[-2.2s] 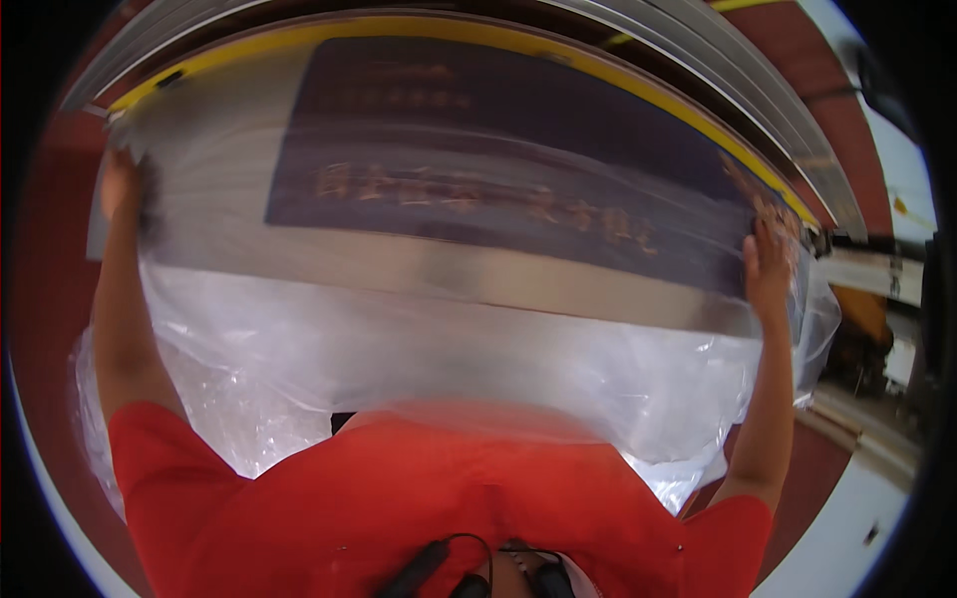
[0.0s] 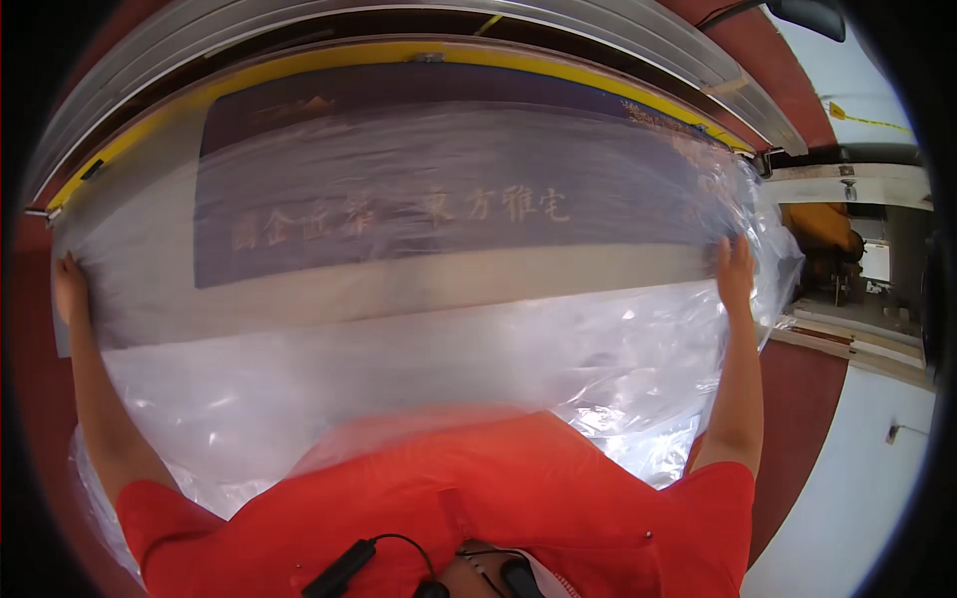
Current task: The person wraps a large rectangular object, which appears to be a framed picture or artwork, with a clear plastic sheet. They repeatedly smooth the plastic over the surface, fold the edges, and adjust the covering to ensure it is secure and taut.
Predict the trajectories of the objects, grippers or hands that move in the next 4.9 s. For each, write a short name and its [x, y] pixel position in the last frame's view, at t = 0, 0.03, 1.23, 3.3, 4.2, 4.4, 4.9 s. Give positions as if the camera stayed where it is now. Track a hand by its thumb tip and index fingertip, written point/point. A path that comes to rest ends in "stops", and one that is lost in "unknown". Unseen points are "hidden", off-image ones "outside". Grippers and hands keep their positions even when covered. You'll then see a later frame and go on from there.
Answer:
clear plastic sheet: [434, 284] [433, 281] [400, 244] [476, 285] [354, 302] [345, 310] [357, 226]
left hand: [68, 250]/[68, 262] [67, 251]/[67, 264] [57, 228]/[61, 231] [215, 235]/[201, 243] [87, 316]/[85, 328] [73, 352]/[78, 354] [102, 128]/[108, 136]
right hand: [717, 250]/[738, 235] [706, 239]/[729, 220] [666, 125]/[670, 131] [610, 201]/[634, 166] [562, 112]/[588, 99] [557, 111]/[581, 107] [621, 72]/[619, 87]

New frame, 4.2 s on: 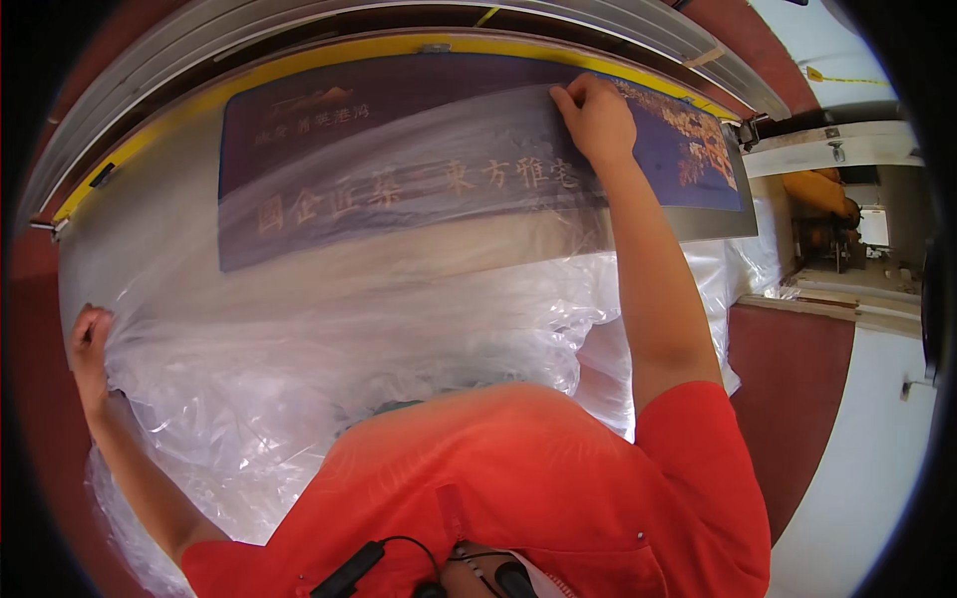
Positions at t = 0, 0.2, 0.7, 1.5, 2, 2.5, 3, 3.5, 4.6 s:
clear plastic sheet: [381, 277] [372, 285] [376, 210] [394, 212] [349, 232] [358, 395] [395, 387] [479, 229] [455, 236]
left hand: [105, 317]/[102, 329] [90, 354]/[95, 356] [114, 136]/[120, 144] [118, 149]/[128, 151] [80, 240]/[93, 249] [245, 321]/[213, 295] [72, 444]/[75, 441] [113, 177]/[112, 186] [93, 252]/[82, 240]
right hand: [559, 93]/[581, 82] [554, 93]/[576, 89] [608, 54]/[608, 69] [618, 61]/[601, 66] [550, 54]/[544, 63] [343, 273]/[355, 278] [632, 357]/[628, 343] [769, 246]/[796, 213] [636, 299]/[649, 296]

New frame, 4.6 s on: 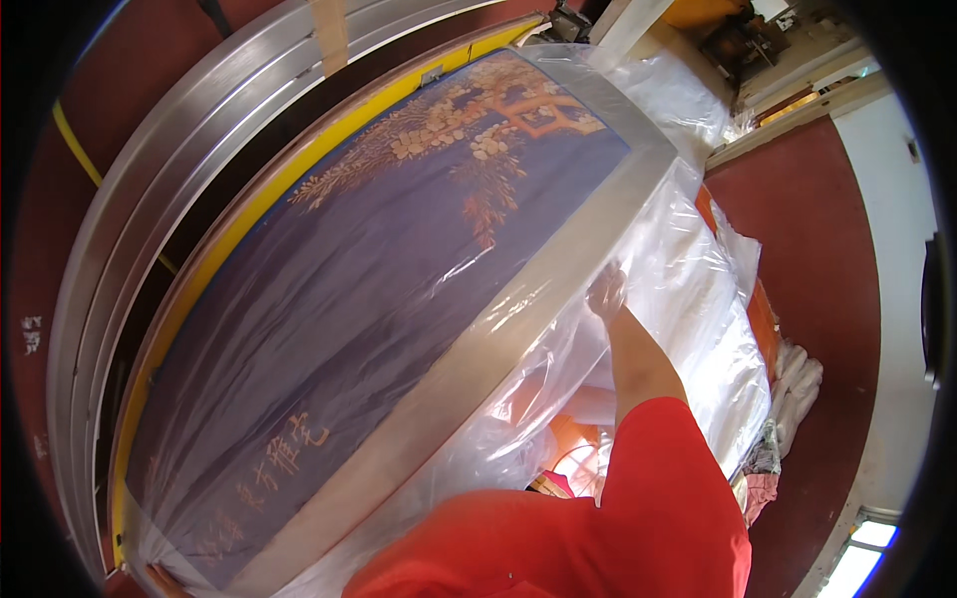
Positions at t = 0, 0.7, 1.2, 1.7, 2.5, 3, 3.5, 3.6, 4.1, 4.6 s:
clear plastic sheet: [389, 344] [365, 360] outside outside hidden hidden hidden hidden hidden hidden
clear plastic sheet: [680, 306] [680, 306] [704, 419] outside [356, 554] [298, 588] [278, 591] [274, 592] [266, 588] [291, 541]
left hand: [157, 568]/[143, 563] [134, 544]/[118, 536] outside/[506, 541] unknown
right hand: [590, 288]/[602, 271] [637, 329]/[639, 324] [572, 484]/[573, 471] [622, 456]/[622, 445] [389, 453]/[359, 412] [298, 431]/[245, 392] [280, 434]/[226, 394] [265, 431]/[214, 392] [267, 441]/[214, 405] [396, 286]/[366, 220]

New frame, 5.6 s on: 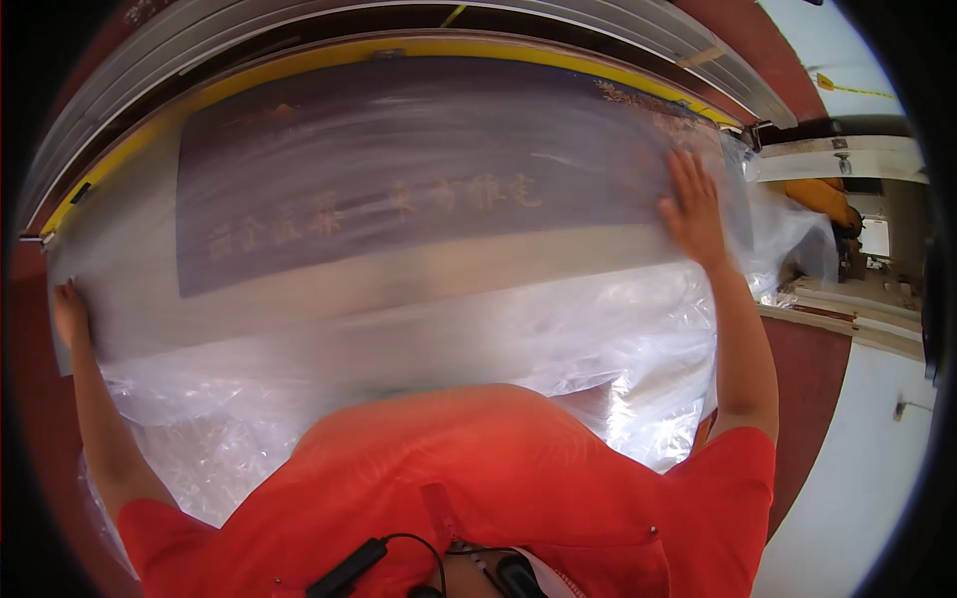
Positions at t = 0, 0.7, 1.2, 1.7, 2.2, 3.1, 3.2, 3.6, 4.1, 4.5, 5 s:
clear plastic sheet: [419, 262] [398, 259] [359, 252] [381, 206] [371, 223] [431, 249] [457, 252] [379, 283] [396, 292] [360, 230] [368, 219]
left hand: [68, 280]/[66, 290] [63, 302]/[66, 307] [34, 346]/[40, 334] [92, 154]/[97, 175] [77, 184]/[90, 185] [456, 95]/[432, 104] [444, 136]/[411, 151] [96, 310]/[92, 327] [74, 355]/[77, 344] [62, 211]/[64, 217] [73, 181]/[87, 177]
right hand: [687, 197]/[703, 176] [525, 146]/[536, 105] [593, 88]/[585, 98] [626, 64]/[633, 81] [642, 71]/[629, 81] [521, 83]/[518, 90] [563, 99]/[579, 106] [524, 175]/[565, 114] [610, 100]/[625, 101] [630, 87]/[626, 97] [635, 71]/[624, 80]

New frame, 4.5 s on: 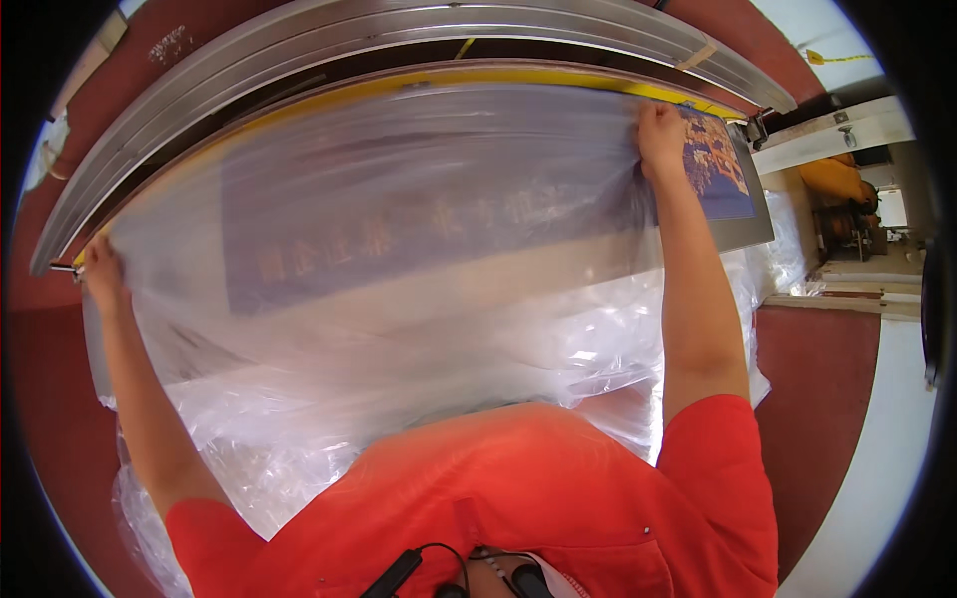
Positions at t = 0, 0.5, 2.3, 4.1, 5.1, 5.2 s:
clear plastic sheet: [404, 254] [409, 244] [513, 379] hidden hidden hidden
clear plastic sheet: hidden hidden hidden [379, 414] [489, 321] [485, 324]
left hand: [100, 241]/[101, 247] [108, 214]/[122, 211] unknown
right hand: [639, 97]/[637, 107] [642, 80]/[633, 90] [846, 238]/[891, 222] [539, 449]/[510, 450] [679, 206]/[688, 172] [683, 202]/[690, 171]

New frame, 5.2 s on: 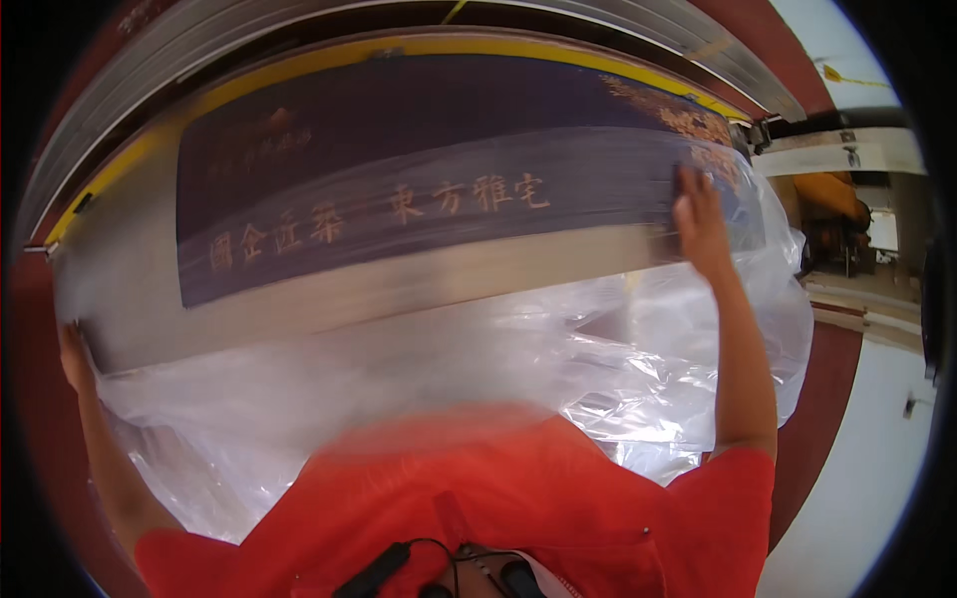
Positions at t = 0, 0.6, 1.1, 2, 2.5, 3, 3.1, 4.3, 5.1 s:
clear plastic sheet: [449, 314] [284, 355] [291, 338] [412, 361] [418, 317] [404, 309] [407, 314] [386, 231] [381, 237]
left hand: [73, 328]/[70, 326] [73, 289]/[73, 297] [76, 267]/[80, 268] [71, 281]/[70, 287] [72, 290]/[72, 298] [71, 314]/[73, 322] [70, 314]/[71, 320] [67, 213]/[77, 223] [59, 218]/[71, 212]
right hand: [674, 197]/[684, 164] [684, 128]/[685, 103] [135, 438]/[145, 429] [758, 295]/[760, 285] [729, 265]/[735, 227] [615, 184]/[637, 138] [627, 204]/[652, 158] [658, 61]/[661, 76] [662, 70]/[657, 80]

